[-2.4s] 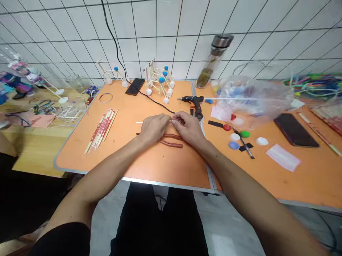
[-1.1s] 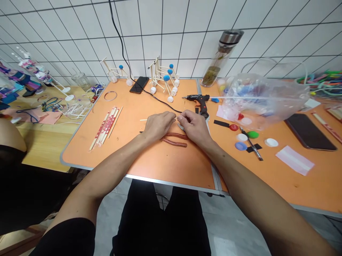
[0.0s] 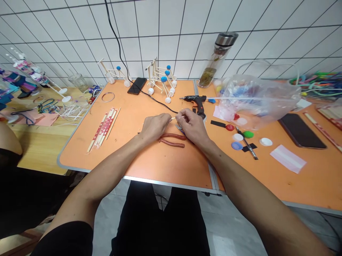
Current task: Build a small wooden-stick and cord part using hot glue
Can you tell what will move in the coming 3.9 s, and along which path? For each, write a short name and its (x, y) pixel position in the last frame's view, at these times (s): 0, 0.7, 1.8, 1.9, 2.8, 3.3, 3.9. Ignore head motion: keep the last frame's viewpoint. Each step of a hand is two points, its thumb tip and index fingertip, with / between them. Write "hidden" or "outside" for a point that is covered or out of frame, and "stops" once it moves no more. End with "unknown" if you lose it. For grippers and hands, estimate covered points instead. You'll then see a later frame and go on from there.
long wooden stick: (173, 118) (173, 119) (167, 112) (167, 111) (142, 65) (141, 63) (144, 64)
left hand: (167, 120)/(166, 125) (168, 121)/(168, 125) (161, 116)/(162, 117) (162, 116)/(162, 118) (137, 75)/(138, 71) (136, 73)/(137, 66) (140, 75)/(141, 68)
right hand: (176, 113)/(179, 121) (174, 116)/(178, 124) (182, 112)/(182, 118) (179, 114)/(180, 119) (175, 118)/(175, 123) (173, 118)/(172, 122) (173, 118)/(171, 122)

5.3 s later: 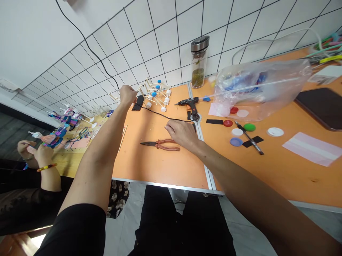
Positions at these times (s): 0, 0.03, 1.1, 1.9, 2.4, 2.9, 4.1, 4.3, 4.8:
red-handled pliers: (160, 144) (160, 144) (160, 144) (160, 144) (160, 144) (160, 144) (157, 144) (160, 138) (155, 123)
long wooden stick: (138, 90) (138, 90) (138, 90) (138, 90) (139, 89) (139, 89) (147, 109) (144, 110) (139, 109)
right hand: (167, 126)/(168, 130) (167, 126)/(168, 130) (167, 126)/(168, 130) (167, 126)/(168, 130) (167, 127)/(168, 130) (167, 126)/(168, 130) (163, 145)/(167, 142) (168, 141)/(169, 137) (159, 126)/(169, 132)

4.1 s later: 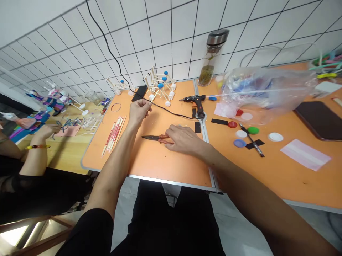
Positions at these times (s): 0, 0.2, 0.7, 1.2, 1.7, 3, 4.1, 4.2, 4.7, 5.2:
red-handled pliers: (161, 139) (164, 133) (168, 116) (167, 119) (176, 116) (172, 117) stops
long wooden stick: (152, 100) (149, 100) (143, 99) (164, 112) (162, 108) (164, 110) (164, 112) (163, 111) (156, 106) (164, 110)
left hand: (151, 104)/(150, 106) (148, 104)/(148, 106) (145, 102)/(142, 105) (168, 111)/(164, 114) (166, 108)/(160, 111) (166, 110)/(162, 114) (168, 111)/(164, 114) (166, 109)/(162, 112) (161, 103)/(156, 109) (166, 111)/(163, 114)
right hand: (165, 140)/(168, 138) (170, 137)/(171, 133) (167, 120)/(174, 127) (166, 120)/(170, 125) (177, 123)/(177, 124) (168, 123)/(174, 126) (175, 130)/(175, 120) (178, 126)/(178, 123) (171, 122)/(174, 125) (172, 124)/(173, 125)

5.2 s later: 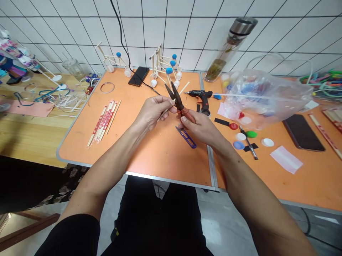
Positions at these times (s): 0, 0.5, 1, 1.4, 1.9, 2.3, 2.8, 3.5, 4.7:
left hand: (176, 101)/(173, 105) (175, 103)/(173, 107) (175, 105)/(172, 108) (175, 108)/(173, 109) (175, 109)/(174, 109) (175, 109)/(174, 110) (176, 107)/(174, 110) (173, 109)/(173, 111) (155, 111)/(158, 114)
right hand: (179, 118)/(178, 119) (182, 118)/(177, 113) (183, 118)/(177, 112) (182, 118)/(179, 116) (182, 118)/(179, 116) (182, 118)/(177, 115) (182, 118)/(177, 115) (181, 118)/(178, 120) (182, 121)/(184, 122)

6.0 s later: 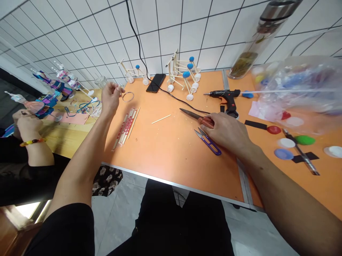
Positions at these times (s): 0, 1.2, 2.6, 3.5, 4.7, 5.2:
red-handled pliers: (202, 119) (205, 120) (208, 125) stops
short wooden stick piece: (120, 88) (187, 113) (198, 118) (184, 111) stops
black strip: (255, 124) (255, 124) (255, 124) (249, 122) (199, 126) (199, 123)
left hand: (123, 88)/(122, 89) (184, 107)/(183, 108) (202, 121)/(195, 125) (189, 111)/(185, 115) (201, 116)/(192, 120) (197, 113)/(191, 116)
right hand: (202, 125)/(204, 123) (201, 122)/(200, 119) (202, 119)/(198, 121) (264, 124)/(257, 122) (197, 120)/(202, 127) (196, 126)/(202, 126)

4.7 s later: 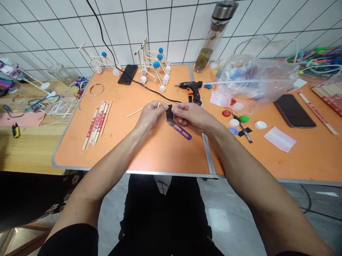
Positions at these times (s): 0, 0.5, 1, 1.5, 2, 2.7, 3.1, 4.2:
short wooden stick piece: (159, 105) (158, 103) (159, 106) (161, 107) (154, 102) (148, 98) (144, 96) (149, 98)
blue thread snips: (181, 130) (181, 130) (181, 130) (181, 130) (181, 130) (173, 129) (172, 118) (167, 115)
black strip: (170, 114) (170, 112) (170, 111) (170, 108) (164, 104) (157, 99) (153, 96) (157, 99)
left hand: (172, 105)/(164, 110) (168, 103)/(164, 106) (171, 107)/(165, 110) (176, 108)/(163, 114) (166, 103)/(158, 110) (159, 98)/(151, 106) (156, 96)/(148, 104) (164, 94)/(154, 104)
right hand: (168, 109)/(174, 116) (168, 115)/(174, 115) (168, 114)/(173, 115) (169, 112)/(173, 113) (177, 116)/(183, 120) (177, 131)/(178, 133) (174, 123)/(173, 122) (163, 108)/(167, 117)

